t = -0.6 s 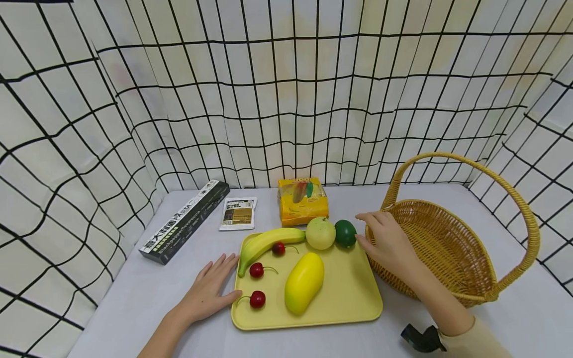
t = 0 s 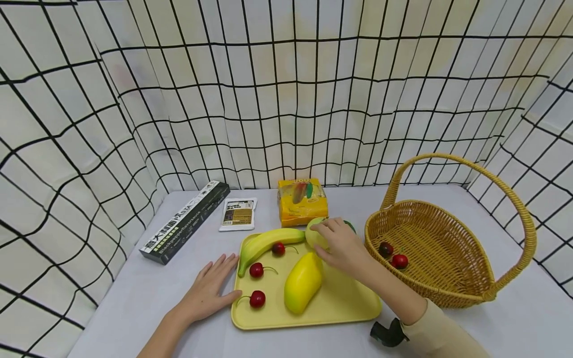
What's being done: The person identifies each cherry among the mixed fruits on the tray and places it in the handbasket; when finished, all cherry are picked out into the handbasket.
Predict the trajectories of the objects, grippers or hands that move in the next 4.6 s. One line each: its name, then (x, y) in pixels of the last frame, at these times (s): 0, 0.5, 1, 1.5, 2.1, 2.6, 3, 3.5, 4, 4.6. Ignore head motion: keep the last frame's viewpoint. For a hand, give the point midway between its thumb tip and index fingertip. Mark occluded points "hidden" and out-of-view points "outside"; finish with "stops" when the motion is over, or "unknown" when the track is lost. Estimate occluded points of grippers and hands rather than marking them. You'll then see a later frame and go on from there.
dark red cherry with stem: (278, 249) (278, 249) (278, 249) (278, 249) (279, 251) (280, 255) (279, 253) (280, 250) (283, 240) (304, 225)
right hand: (301, 237) (280, 238) (272, 243) (270, 246) (267, 254) (267, 260) (266, 259) (265, 255) (266, 243) (286, 228)

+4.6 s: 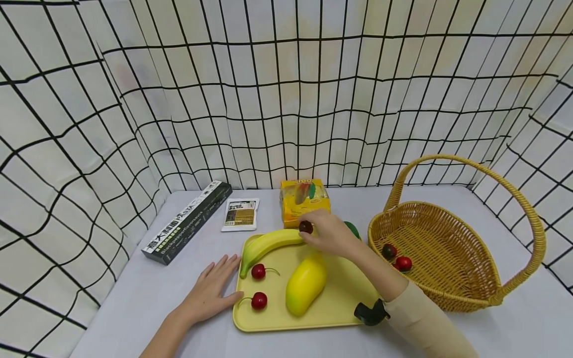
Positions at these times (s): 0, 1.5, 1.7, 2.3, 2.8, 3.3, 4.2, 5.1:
dark red cherry with stem: (306, 227) (372, 225) (379, 227) (389, 248) (389, 252) (390, 256) (391, 257) hidden
right hand: (288, 229) (353, 224) (360, 226) (369, 247) (368, 253) (368, 258) (368, 254) (367, 241)

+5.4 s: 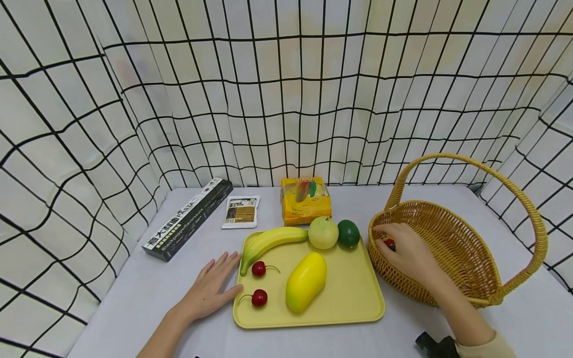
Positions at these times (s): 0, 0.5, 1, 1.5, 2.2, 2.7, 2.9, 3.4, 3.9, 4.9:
dark red cherry with stem: (260, 297) (260, 297) (260, 297) (260, 297) (260, 297) (258, 301) (257, 302) (256, 308) (258, 309) (257, 301)
right hand: (363, 236) (337, 241) (301, 255) (270, 280) (247, 304) (243, 305) (245, 305) (246, 309) (247, 309) (245, 301)

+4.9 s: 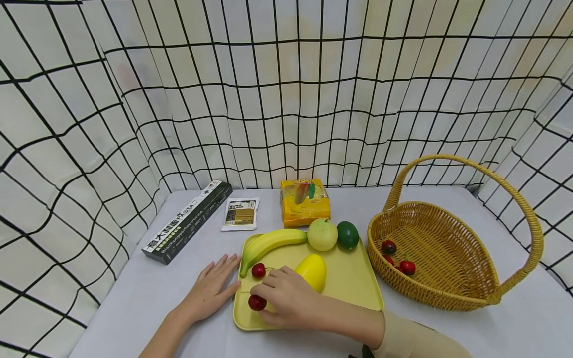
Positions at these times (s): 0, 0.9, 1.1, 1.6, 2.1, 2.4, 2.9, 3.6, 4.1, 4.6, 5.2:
dark red cherry with stem: (257, 302) (289, 260) (303, 251) (342, 233) (377, 230) (388, 236) (382, 242) (381, 245) (382, 247) (382, 247) hidden
right hand: (245, 302) (278, 263) (292, 253) (330, 236) (365, 231) (375, 236) (368, 243) (370, 247) (370, 250) (371, 247) (365, 238)

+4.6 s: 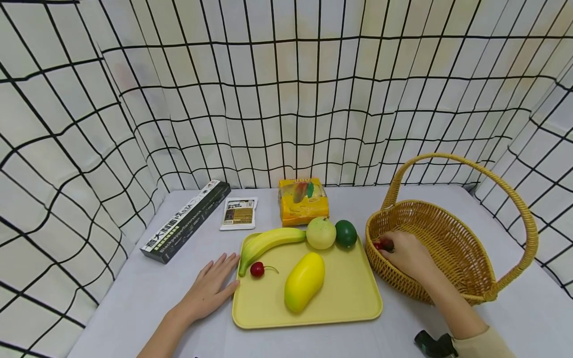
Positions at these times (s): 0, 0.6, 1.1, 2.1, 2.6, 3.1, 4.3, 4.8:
dark red cherry with stem: (257, 270) (257, 270) (257, 270) (257, 270) (257, 270) (256, 270) (256, 276) (259, 283)
right hand: (369, 245) (363, 236) (342, 232) (277, 258) (256, 274) (249, 274) (249, 278) (250, 283)

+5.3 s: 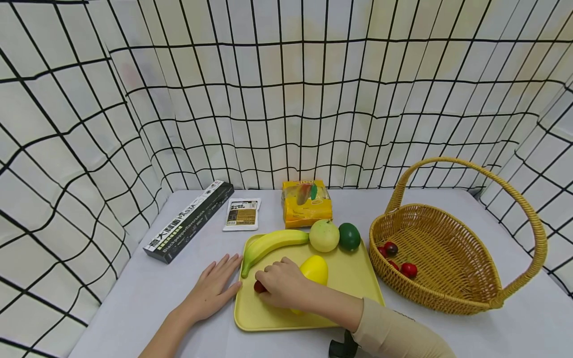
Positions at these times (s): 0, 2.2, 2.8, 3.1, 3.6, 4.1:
dark red cherry with stem: (260, 286) (325, 237) (367, 234) (382, 237) (394, 251) (397, 256)
right hand: (252, 288) (312, 238) (351, 234) (367, 237) (380, 251) (383, 256)

